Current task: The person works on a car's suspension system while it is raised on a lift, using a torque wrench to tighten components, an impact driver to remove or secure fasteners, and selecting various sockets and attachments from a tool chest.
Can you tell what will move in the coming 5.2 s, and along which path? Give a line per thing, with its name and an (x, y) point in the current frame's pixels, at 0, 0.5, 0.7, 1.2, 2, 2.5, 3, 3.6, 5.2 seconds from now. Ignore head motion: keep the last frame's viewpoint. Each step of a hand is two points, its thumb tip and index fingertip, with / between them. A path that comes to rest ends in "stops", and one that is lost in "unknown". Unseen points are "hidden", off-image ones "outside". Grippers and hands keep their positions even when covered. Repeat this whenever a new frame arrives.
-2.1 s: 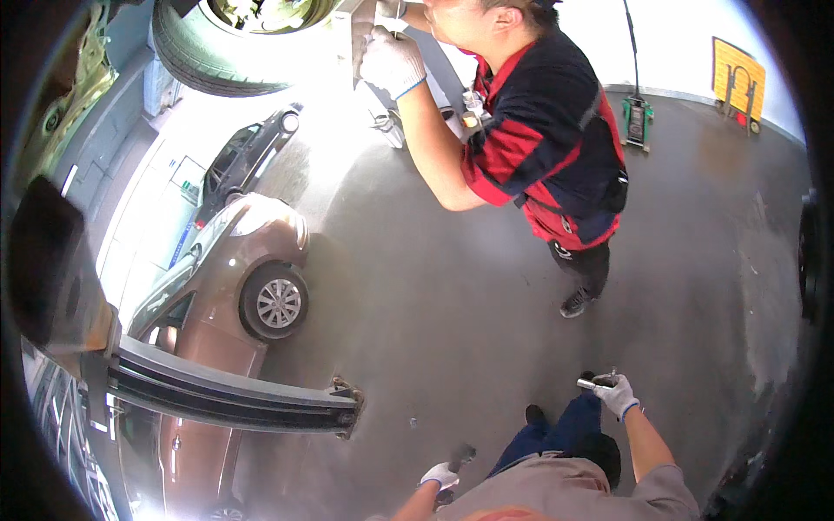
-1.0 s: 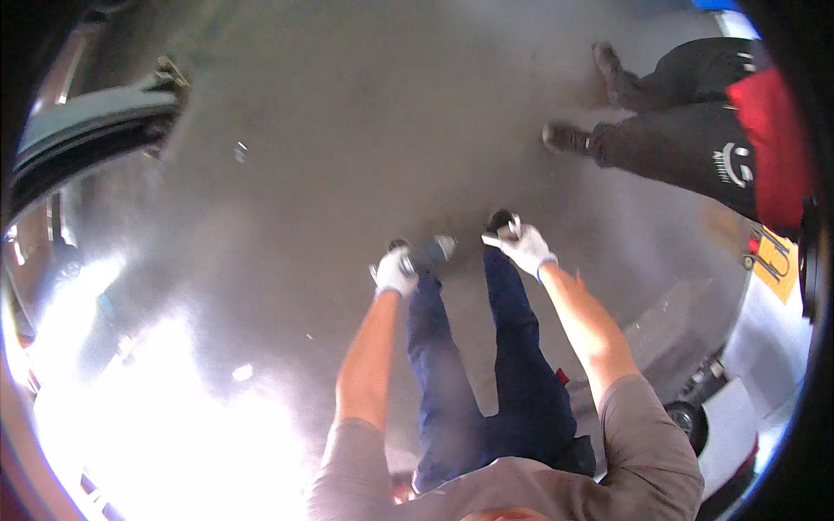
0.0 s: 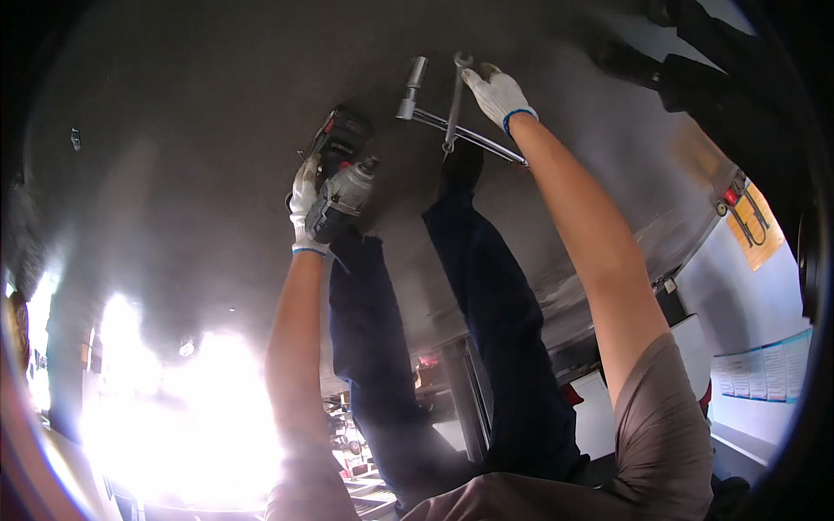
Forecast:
torque wrench with orange handle: (474, 138) (469, 140) (477, 172) (550, 391) hidden hidden hidden hidden hidden
silver combination wrench: (455, 104) (442, 87) (442, 87) (442, 87) (442, 87) hidden hidden hidden hidden
chrome deep socket with adapter: (417, 74) (395, 78) (439, 90) (579, 300) hidden hidden hidden hidden hidden
left hand: (335, 178)/(317, 158) (370, 244)/(353, 234) (395, 283)/(379, 267) (449, 364)/(429, 311) unknown
right hand: (464, 75)/(481, 70) (495, 160)/(498, 142) (499, 210)/(507, 212) (548, 426)/(557, 417) outside unknown

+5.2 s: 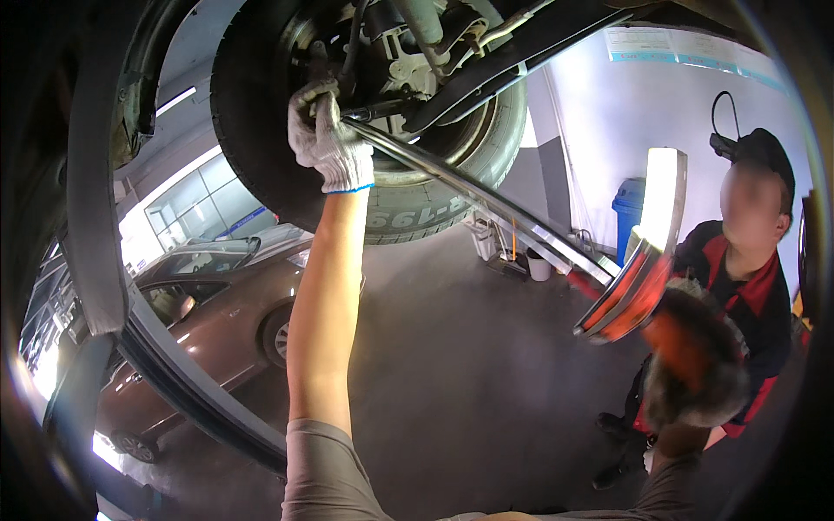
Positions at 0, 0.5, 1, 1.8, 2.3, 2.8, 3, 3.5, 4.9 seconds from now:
torque wrench with orange handle: (508, 215) (526, 190) (411, 237) (536, 222) (424, 228) (445, 232) (490, 223) (455, 218) (478, 208)
chrome deep socket with adapter: (380, 111) (372, 109) (378, 106) hidden hidden hidden hidden (415, 78) (424, 95)
left hand: (327, 95)/(324, 84) (345, 109)/(347, 94) (422, 254)/(395, 206) (441, 284)/(463, 276) (401, 279)/(417, 256) (416, 271)/(425, 254) (398, 287)/(388, 258) (376, 202)/(369, 194) (408, 138)/(418, 110)
right hand: (704, 350)/(679, 281) (744, 320)/(736, 273) (446, 396)/(456, 370) (551, 492)/(604, 460) (414, 386)/(424, 371) (465, 404)/(469, 392) (480, 425)/(488, 406) (464, 368)/(474, 355) (542, 334)/(547, 320)

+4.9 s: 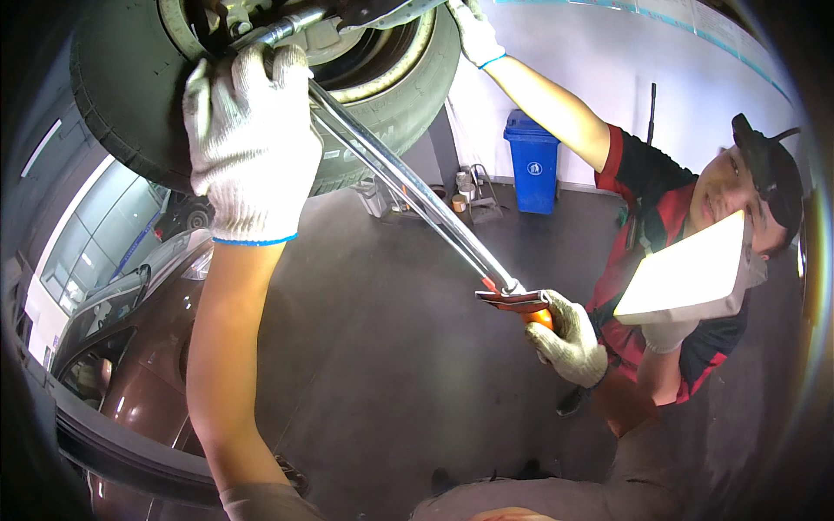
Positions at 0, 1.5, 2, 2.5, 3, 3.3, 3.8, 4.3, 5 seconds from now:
torque wrench with orange handle: (410, 193) (628, 73) (620, 179) (594, 279) (562, 353) (461, 448) (444, 475) (435, 504) (474, 481)
chrome deep socket with adapter: (300, 21) hidden hidden hidden hidden hidden (444, 423) outside hidden
left hand: (274, 100)/(288, 49) (209, 124)/(153, 55) (204, 109)/(145, 56) (215, 103)/(163, 53) (159, 196)/(128, 152) (418, 383)/(417, 365) (416, 448)/(423, 451) (393, 515)/(392, 519) (480, 496)/(480, 498)
right hand: (525, 334)/(518, 312) (627, 180)/(628, 181) (601, 232)/(598, 222) (440, 20)/outside (698, 361)/(677, 326) (518, 450)/(511, 458) (487, 493)/(490, 488) outside outside

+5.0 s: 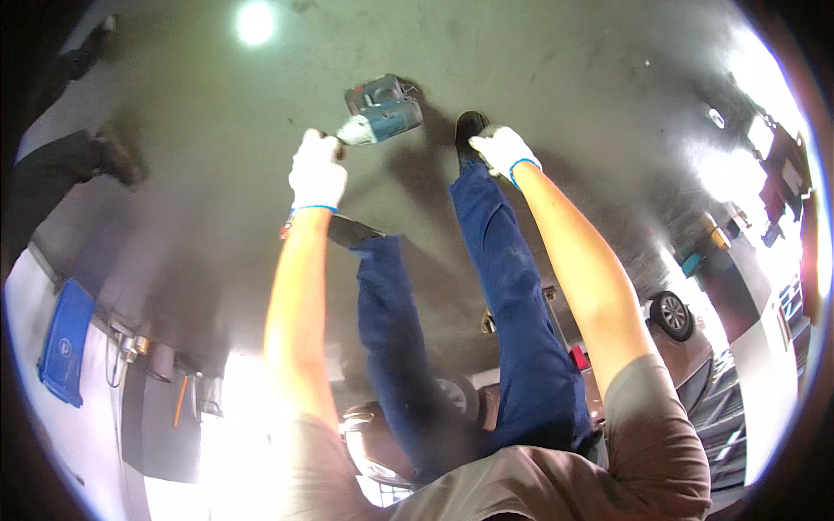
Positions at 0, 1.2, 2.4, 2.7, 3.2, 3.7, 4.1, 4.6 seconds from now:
torque wrench with orange handle: (292, 219) (311, 178) stops
left hand: (326, 163)/(335, 154) (217, 239)/(233, 232) unknown
right hand: (472, 139)/(480, 148) (383, 153)/(371, 136) unknown

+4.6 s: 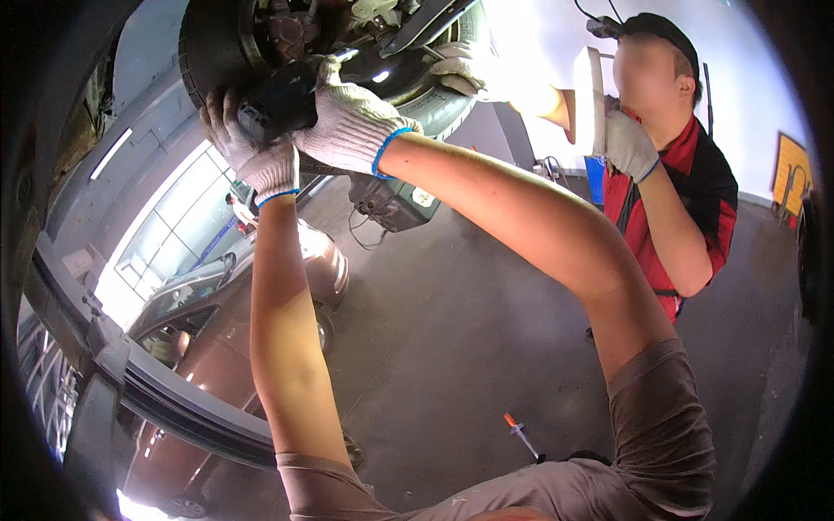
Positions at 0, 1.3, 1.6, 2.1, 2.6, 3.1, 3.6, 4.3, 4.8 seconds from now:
cordless impact driver: (287, 107) (289, 88) (286, 90) (279, 138) (513, 365) (575, 427) (538, 516) outside outside
chrome deep socket with adapter: (343, 57) (354, 49) (354, 50) (343, 54) (355, 59) (365, 62) (510, 500) outside outside
left hand: (274, 113)/(236, 87) (283, 110)/(252, 76) (284, 109)/(249, 80) (296, 106)/(265, 84) (370, 69)/(354, 52) (349, 77)/(325, 74) (522, 499)/(530, 504) (525, 515)/(531, 516) outside
right hand: (294, 137)/(332, 78) (307, 116)/(345, 66) (305, 121)/(351, 68) (315, 181)/(337, 92) (514, 407)/(550, 317) (615, 410)/(595, 400) outside/(557, 480) outside/(542, 515) outside/(554, 513)

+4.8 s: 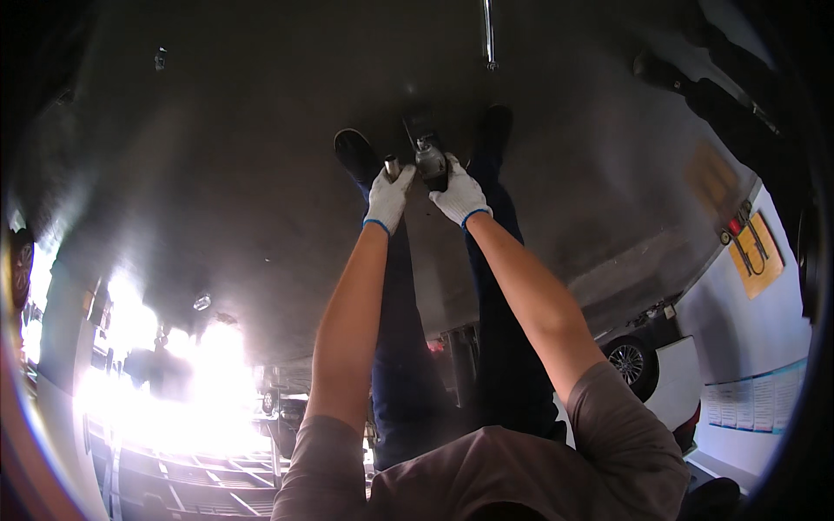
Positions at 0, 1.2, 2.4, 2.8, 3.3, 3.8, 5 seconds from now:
cordless impact driver: (430, 158) (449, 123) (449, 123) hidden hidden hidden hidden
chrome deep socket with adapter: (391, 167) (478, 340) (192, 404) (133, 395) (107, 397) hidden hidden
left hand: (409, 167)/(408, 169) (477, 359)/(475, 354) (186, 410)/(195, 404) (132, 400)/(137, 395) (108, 400)/(109, 396) (105, 399)/(105, 397) (127, 377)/(126, 375)
right hand: (436, 193)/(452, 155) (455, 336)/(464, 337) (183, 401)/(187, 400) (132, 396)/(131, 395) (104, 393)/(105, 395) (85, 383)/(86, 384) (106, 381)/(107, 379)

